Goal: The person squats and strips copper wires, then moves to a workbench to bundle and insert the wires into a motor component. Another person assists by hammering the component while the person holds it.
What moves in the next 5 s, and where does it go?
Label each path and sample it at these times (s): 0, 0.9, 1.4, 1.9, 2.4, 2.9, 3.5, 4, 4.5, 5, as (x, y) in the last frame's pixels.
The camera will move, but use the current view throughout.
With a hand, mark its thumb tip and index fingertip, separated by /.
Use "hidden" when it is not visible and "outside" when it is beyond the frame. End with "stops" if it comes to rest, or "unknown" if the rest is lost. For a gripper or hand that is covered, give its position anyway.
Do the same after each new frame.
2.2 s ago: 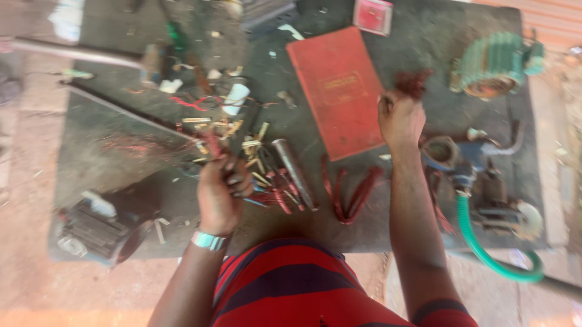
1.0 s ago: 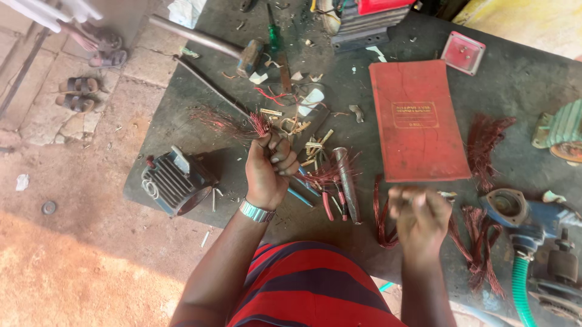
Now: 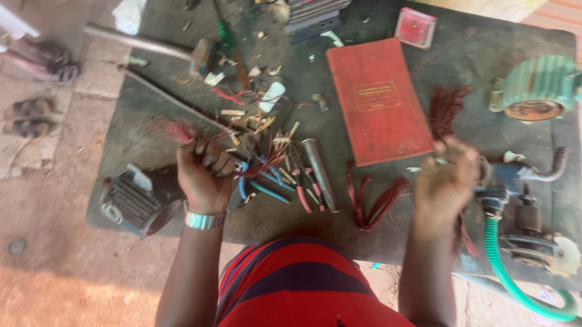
thin bundle of copper wire: (218, 159) (220, 161) (228, 162) (229, 163) (232, 163) (234, 160) (251, 170) (246, 164) (321, 182) (281, 201)
left hand: (190, 139)/(198, 153) (189, 140)/(199, 155) (196, 143)/(206, 157) (207, 146)/(216, 159) (210, 143)/(218, 157) (219, 142)/(225, 157) (242, 148)/(245, 163) (222, 148)/(238, 160) (305, 175)/(300, 192) (256, 183)/(262, 192)
right hand: (468, 157)/(459, 152) (368, 183)/(361, 177) (341, 167)/(328, 160) (358, 181)/(351, 178) (366, 191)/(354, 193) (365, 182)/(355, 180) (324, 170)/(316, 164) (299, 213)/(292, 195) (344, 157)/(340, 185) (336, 135)/(342, 157)

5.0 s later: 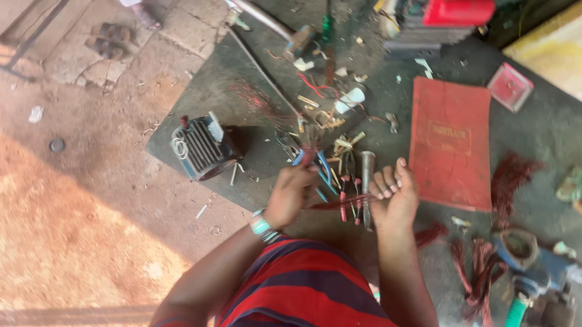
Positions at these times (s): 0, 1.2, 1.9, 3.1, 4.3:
thin bundle of copper wire: (327, 200) (194, 189) (243, 148) (198, 156) (231, 155)
loose wispy copper strands: (259, 102) (254, 93) (305, 79) (209, 125) (224, 138)
left hand: (311, 174)/(314, 185) (183, 165)/(181, 184) (239, 135)/(247, 145) (176, 134)/(190, 156) (222, 135)/(232, 147)
right hand: (405, 160)/(400, 182) (276, 105)/(279, 101) (332, 113)/(326, 112) (301, 124)/(295, 114) (261, 106)/(267, 97)

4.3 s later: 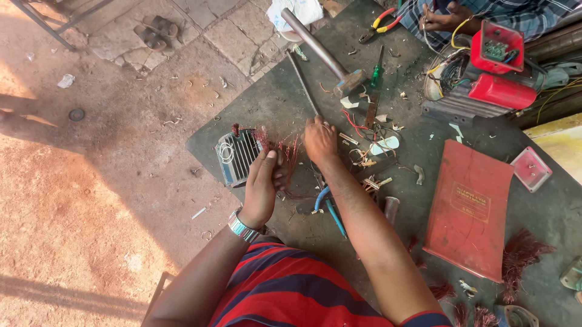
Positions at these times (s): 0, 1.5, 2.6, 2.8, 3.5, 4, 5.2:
thin bundle of copper wire: (276, 173) (289, 156) (270, 144) (308, 148) (370, 190) (366, 207) (359, 252)
loose wispy copper strands: (289, 159) (302, 146) (279, 118) (314, 126) (383, 180) hidden hidden
left hand: (273, 152)/(278, 166) (291, 134)/(299, 146) (278, 133)/(277, 147) (320, 152)/(327, 156) (363, 201)/(377, 192) (376, 192)/(385, 200) (362, 247)/(375, 237)
right hand: (301, 131)/(308, 124) (319, 184)/(321, 182) (351, 151)/(352, 150) (348, 182)/(348, 179) (375, 208)/(382, 203) (343, 258)/(344, 235) (348, 255)/(357, 251)

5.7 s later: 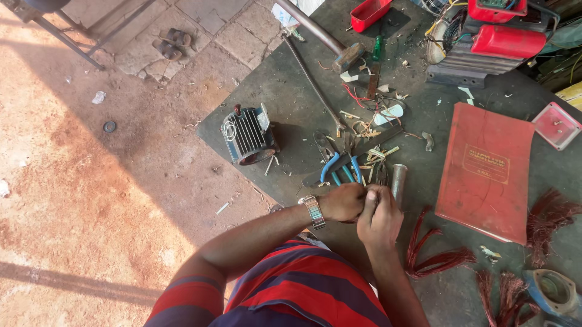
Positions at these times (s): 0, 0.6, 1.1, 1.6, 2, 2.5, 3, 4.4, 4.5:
thin bundle of copper wire: (366, 202) (344, 196) (331, 179) (339, 186) (354, 210) (376, 221) (371, 256) (393, 269) (430, 258)
left hand: (368, 201)/(366, 204) (344, 178)/(346, 177) (333, 174)/(337, 165) (337, 179)/(355, 161) (353, 196)/(348, 216) (380, 213)/(370, 206) (367, 255)/(366, 263) (388, 264)/(392, 249) (393, 248)/(404, 232)
right hand: (371, 191)/(369, 190) (352, 182)/(353, 185) (342, 164)/(343, 165) (345, 176)/(346, 179) (357, 189)/(365, 195) (386, 201)/(373, 204) (366, 246)/(374, 238) (405, 277)/(393, 282) (438, 274)/(423, 279)

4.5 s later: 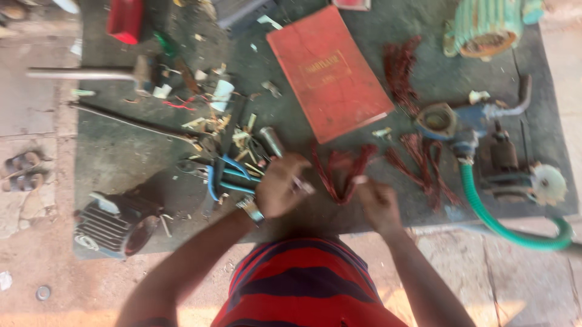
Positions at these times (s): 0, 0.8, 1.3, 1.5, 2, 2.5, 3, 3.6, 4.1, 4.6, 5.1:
thin bundle of copper wire: (346, 173) (297, 144) (292, 149) stops
dark finned motor housing: (116, 225) (116, 225) (116, 225) (116, 225) (116, 225) (116, 225) (113, 223) (83, 228) (83, 229) (93, 227) (89, 230)
steel chisel: (280, 154) (268, 147) (266, 153) stops
red and black handled pliers: (260, 156) (247, 151) (245, 162) stops
teal handled cutters: (229, 180) (229, 180) (201, 173) stops
left hand: (310, 195)/(308, 176) (265, 193)/(269, 172) (202, 196)/(201, 185) (189, 202)/(187, 192) (48, 251)/(39, 241) (150, 265)/(78, 259) (155, 245)/(125, 211) (128, 255)/(95, 207) (123, 250)/(91, 208) (130, 248)/(92, 204) (129, 248)/(87, 205)
right hand: (358, 180)/(354, 192) (289, 177)/(293, 147) (242, 220)/(239, 210) (239, 214)/(240, 210) (273, 137)/(276, 136) (218, 218)/(208, 210) (163, 247)/(141, 206) (119, 254)/(81, 211) (129, 252)/(86, 218) (142, 241)/(110, 214) (138, 243)/(88, 214)

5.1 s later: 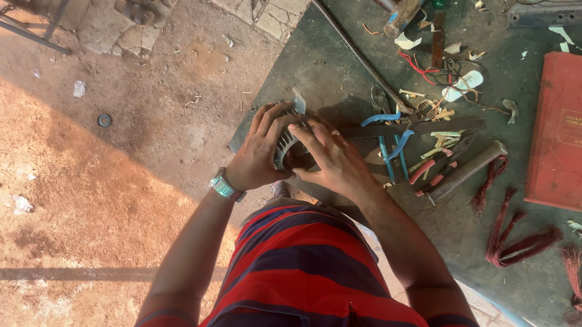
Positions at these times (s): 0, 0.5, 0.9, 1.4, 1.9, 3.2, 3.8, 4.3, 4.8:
dark finned motor housing: (293, 144) (296, 145) (298, 146) (303, 146) (302, 144) (302, 133) (312, 140) (312, 147) (311, 145)
left hand: (294, 174)/(300, 117) (297, 176)/(298, 117) (297, 181)/(298, 119) (302, 179)/(296, 116) (300, 175)/(290, 110) (305, 168)/(291, 99) (315, 175)/(295, 106) (315, 179)/(291, 116) (314, 173)/(303, 113)
right hand: (298, 173)/(294, 125) (310, 154)/(305, 125) (305, 154)/(305, 117) (314, 160)/(322, 117) (310, 156)/(325, 118) (328, 141)/(328, 130) (328, 162)/(330, 152) (388, 144)/(387, 135) (351, 166)/(346, 155)

